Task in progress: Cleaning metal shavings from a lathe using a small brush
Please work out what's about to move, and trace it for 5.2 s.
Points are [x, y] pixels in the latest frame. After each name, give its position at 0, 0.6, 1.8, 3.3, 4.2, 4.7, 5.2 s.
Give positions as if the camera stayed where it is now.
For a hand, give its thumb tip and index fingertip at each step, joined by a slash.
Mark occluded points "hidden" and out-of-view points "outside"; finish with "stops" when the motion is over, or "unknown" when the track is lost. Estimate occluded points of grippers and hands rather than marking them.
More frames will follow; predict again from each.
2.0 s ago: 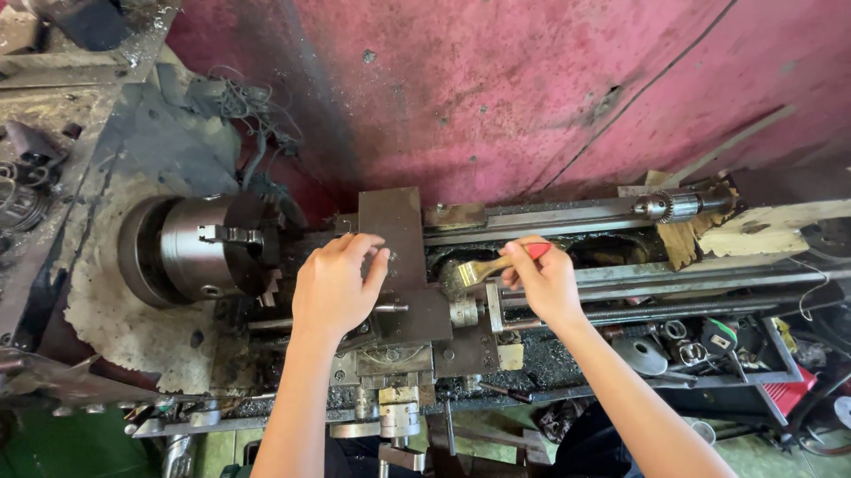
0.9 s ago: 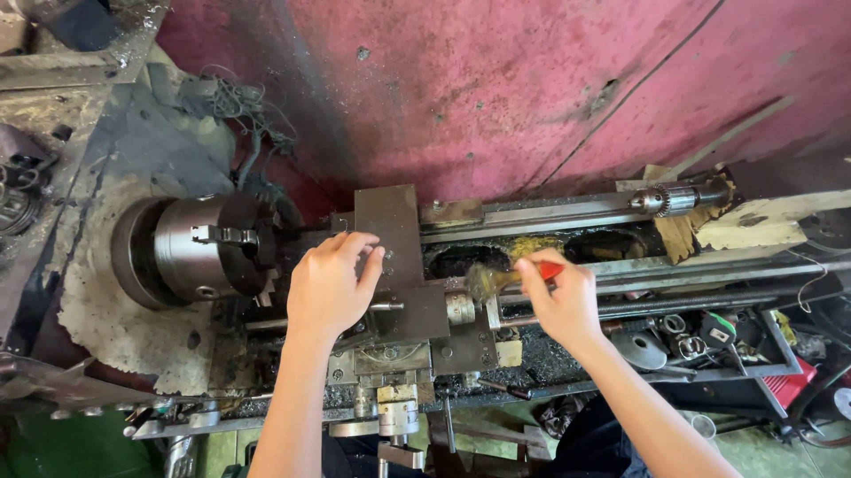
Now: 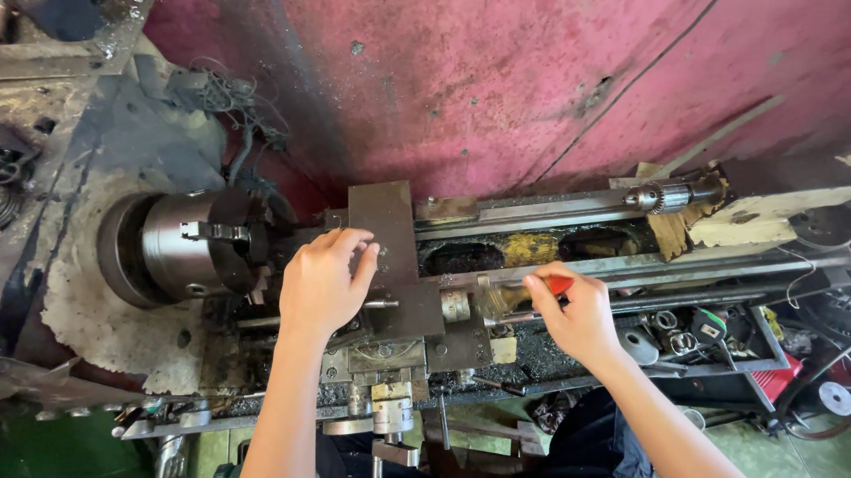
small red-handled brush: [523, 292] [520, 302] [526, 303] [525, 321] [518, 334] [515, 328] [514, 314]
right hand: [530, 276]/[529, 288] [524, 290]/[523, 296] [539, 293]/[533, 298] [539, 319]/[532, 314] [525, 324]/[524, 326] [522, 323]/[518, 320] [522, 317]/[516, 311]

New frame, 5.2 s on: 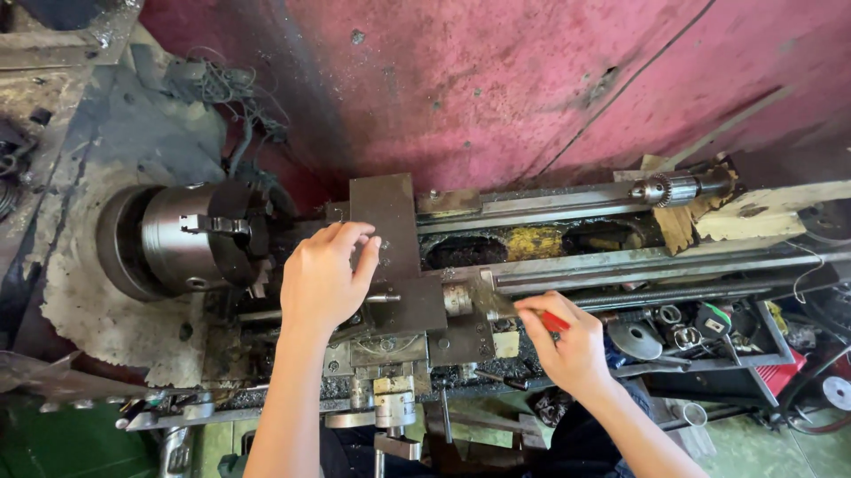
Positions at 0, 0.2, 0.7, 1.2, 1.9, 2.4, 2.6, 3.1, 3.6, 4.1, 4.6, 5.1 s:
small red-handled brush: [519, 309] [521, 318] [520, 318] [519, 327] [522, 305] [514, 318] [521, 299] [523, 300] [526, 304] [523, 300] [525, 308] [522, 323]

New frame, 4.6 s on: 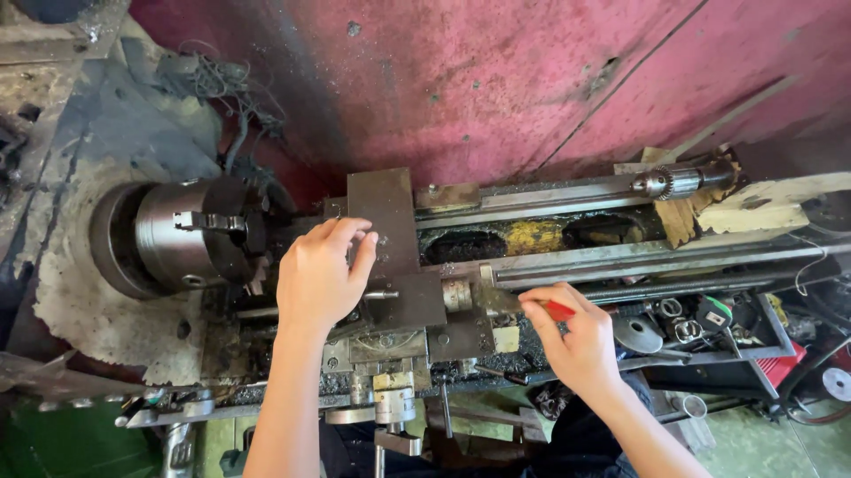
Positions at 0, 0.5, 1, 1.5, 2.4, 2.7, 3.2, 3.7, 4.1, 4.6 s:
small red-handled brush: [525, 304] [522, 319] [526, 305] [521, 317] [517, 302] [521, 309] [517, 310] [514, 315] [499, 305] [491, 329]
right hand: [530, 304]/[524, 299] [532, 305]/[524, 310] [537, 297]/[526, 299] [527, 304]/[520, 310] [523, 303]/[518, 299] [530, 303]/[524, 300] [522, 303]/[517, 306] [523, 308]/[517, 311] [507, 309]/[500, 299] [492, 329]/[490, 322]

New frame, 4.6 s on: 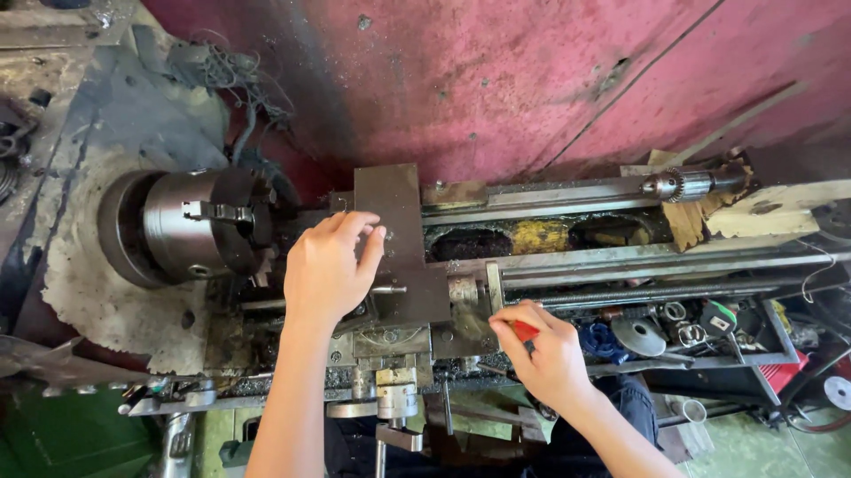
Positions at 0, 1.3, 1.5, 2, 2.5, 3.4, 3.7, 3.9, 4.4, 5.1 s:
small red-handled brush: [497, 327] [499, 327] [522, 289] [530, 277] [522, 277] [527, 261] [530, 280] [542, 257] [534, 297] [536, 276]
right hand: [499, 326]/[497, 319] [509, 327]/[499, 320] [533, 294]/[525, 292] [541, 275]/[534, 277] [534, 274]/[524, 274] [539, 256]/[534, 258] [544, 265]/[536, 272] [551, 256]/[546, 259] [539, 282]/[535, 293] [550, 273]/[540, 277]

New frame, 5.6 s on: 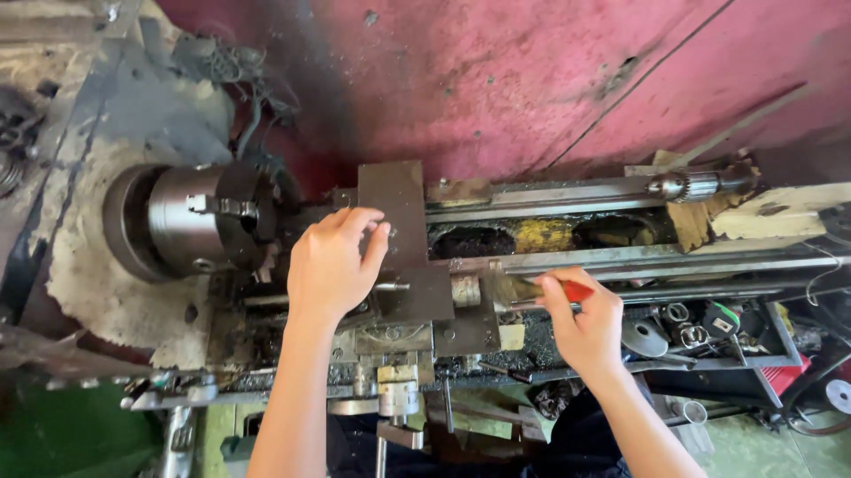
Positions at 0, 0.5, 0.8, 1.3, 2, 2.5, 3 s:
small red-handled brush: [539, 288] [533, 299] [522, 307] [532, 287] [529, 312] [528, 327] [531, 305]
right hand: [550, 280]/[540, 288] [544, 286]/[534, 295] [530, 302]/[526, 307] [541, 296]/[538, 285] [537, 306]/[531, 304] [532, 321]/[531, 324] [539, 310]/[533, 299]

